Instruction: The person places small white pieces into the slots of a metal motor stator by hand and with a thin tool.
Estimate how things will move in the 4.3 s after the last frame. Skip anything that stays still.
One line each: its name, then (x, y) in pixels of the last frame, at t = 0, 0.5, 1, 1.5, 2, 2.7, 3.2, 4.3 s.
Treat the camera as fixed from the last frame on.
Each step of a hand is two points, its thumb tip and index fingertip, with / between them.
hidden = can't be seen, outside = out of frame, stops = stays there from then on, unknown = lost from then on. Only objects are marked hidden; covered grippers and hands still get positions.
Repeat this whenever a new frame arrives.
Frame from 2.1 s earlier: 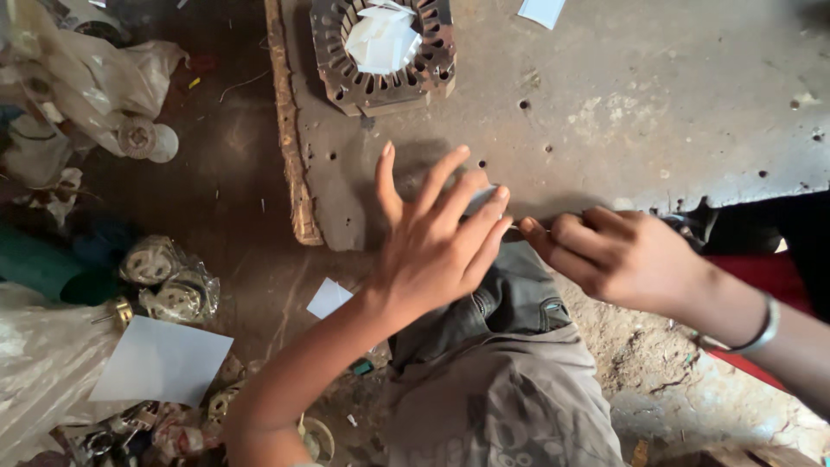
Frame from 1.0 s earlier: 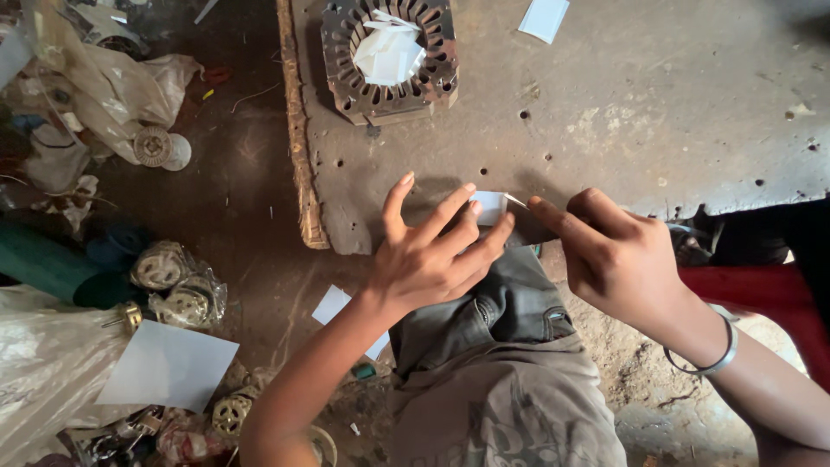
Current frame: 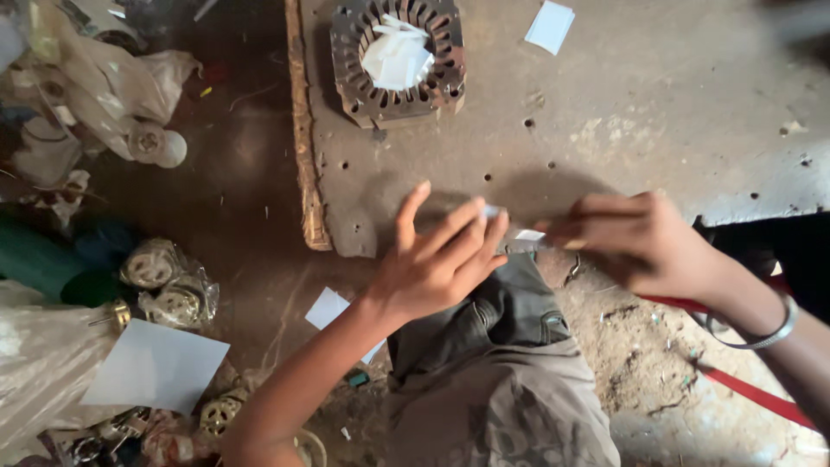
red-handled screwdriver: (539, 236) (609, 220) (616, 227) (619, 224) (614, 228) (536, 221) (539, 234) (533, 234)
small white paper piece: (550, 26) (550, 26) (550, 26) (550, 26) (539, 109) (513, 199) (514, 201) (500, 219)
left hand: (502, 253)/(501, 212) (390, 23)/(404, 15) (383, 45)/(408, 37) (532, 66)/(546, 39) (512, 134)/(524, 132) (510, 246)/(516, 220) (515, 242)/(523, 205) (493, 262)/(509, 231)
right hand: (602, 256)/(549, 233) (616, 225)/(603, 210) (624, 233)/(610, 218) (625, 233)/(610, 218) (623, 232)/(608, 218) (593, 264)/(545, 213) (607, 264)/(543, 224) (595, 266)/(543, 222)

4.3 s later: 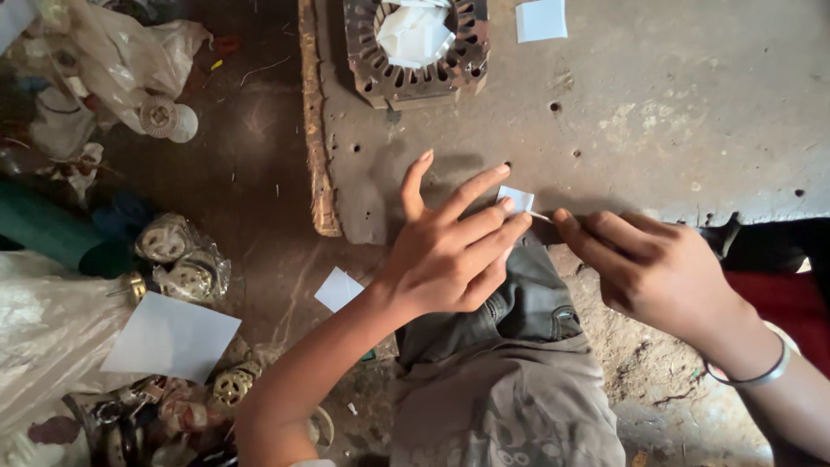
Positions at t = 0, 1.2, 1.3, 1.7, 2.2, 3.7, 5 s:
red-handled screwdriver: (547, 219) (644, 207) (645, 212) (643, 213) (648, 209) (549, 208) (554, 211)
small white paper piece: (515, 202) hidden hidden hidden outside stops
small white paper piece: (541, 19) (541, 19) (541, 19) (541, 19) (530, 206) (515, 187) (502, 184)
left hand: (504, 248)/(523, 216) outside outside (475, 22)/outside (522, 254)/(513, 202) (512, 236)/(522, 202) (489, 208)/(512, 192)
right hand: (611, 255)/(559, 207) (653, 214)/(639, 196) (655, 219)/(639, 200) (651, 219)/(637, 200) (655, 213)/(638, 196) (613, 247)/(557, 198) (609, 239)/(567, 205)

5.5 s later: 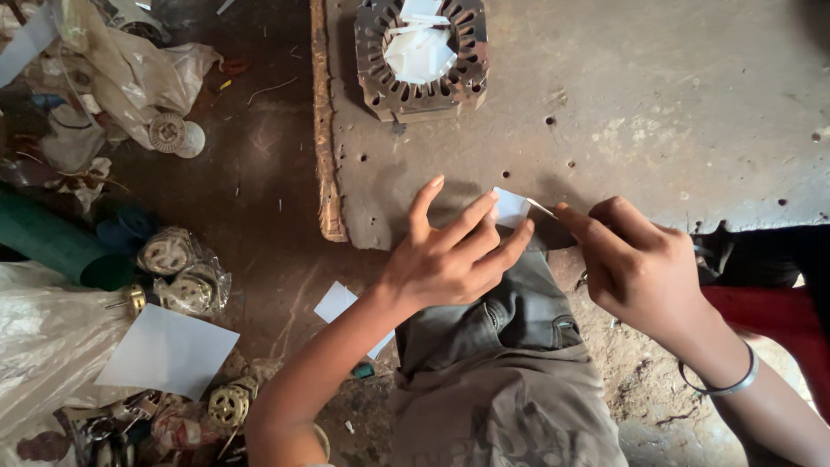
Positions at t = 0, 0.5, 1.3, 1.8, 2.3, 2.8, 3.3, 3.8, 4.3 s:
red-handled screwdriver: (550, 213) (543, 215) (631, 199) (646, 211) (660, 213) (671, 210) (666, 198) (676, 84) (674, 116)
small white paper piece: (511, 208) (508, 204) (481, 186) hidden hidden hidden hidden hidden hidden
left hand: (505, 254)/(528, 225) (509, 250)/(520, 209) (469, 204)/(484, 188) (416, 32)/(419, 21) (425, 50)/(435, 31) (426, 48)/(432, 33) (418, 48)/(424, 38) (429, 51)/(431, 42) (423, 58)/(425, 51)
right hand: (598, 246)/(559, 208) (594, 246)/(557, 207) (639, 205)/(624, 193) (656, 213)/(638, 199) (669, 211)/(643, 198) (679, 190)/(647, 188) (676, 176)/(646, 177) (686, 103)/(688, 85) (687, 130)/(690, 108)

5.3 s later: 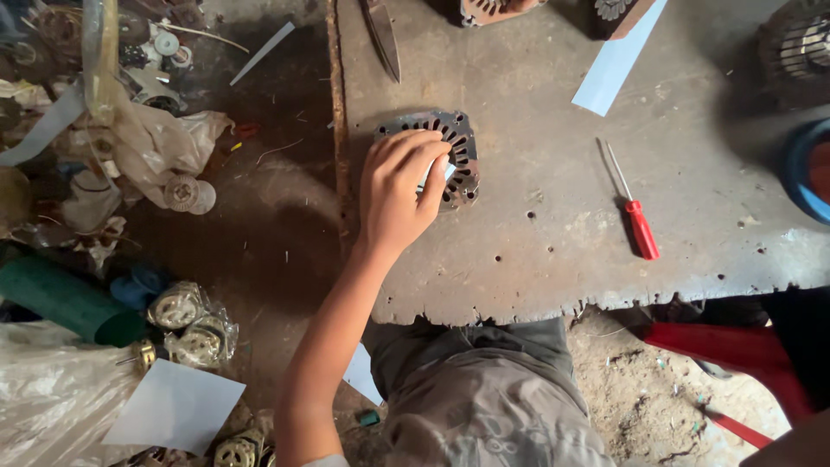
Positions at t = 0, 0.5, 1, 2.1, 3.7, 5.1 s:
left hand: (441, 157)/(445, 146) (434, 153)/(437, 137) (440, 163)/(437, 149) (472, 150)/(449, 155) (480, 126)/(450, 156) (500, 152)/(521, 161)
right hand: (747, 210)/(757, 189) (741, 209)/(750, 184) (588, 242)/(590, 210) (687, 245)/(686, 233) (756, 207)/(761, 186) (508, 184)/(519, 147)

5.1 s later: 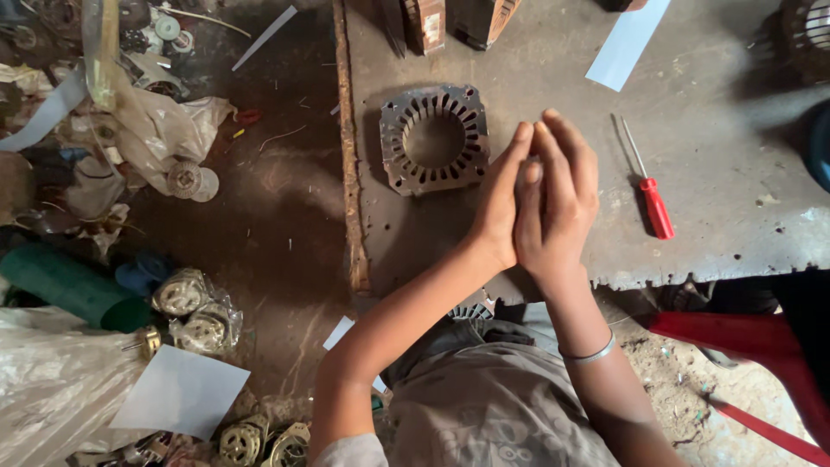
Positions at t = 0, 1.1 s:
left hand: (519, 132)/(541, 141) (576, 183)/(586, 159)
right hand: (533, 163)/(542, 125) (609, 174)/(617, 137)

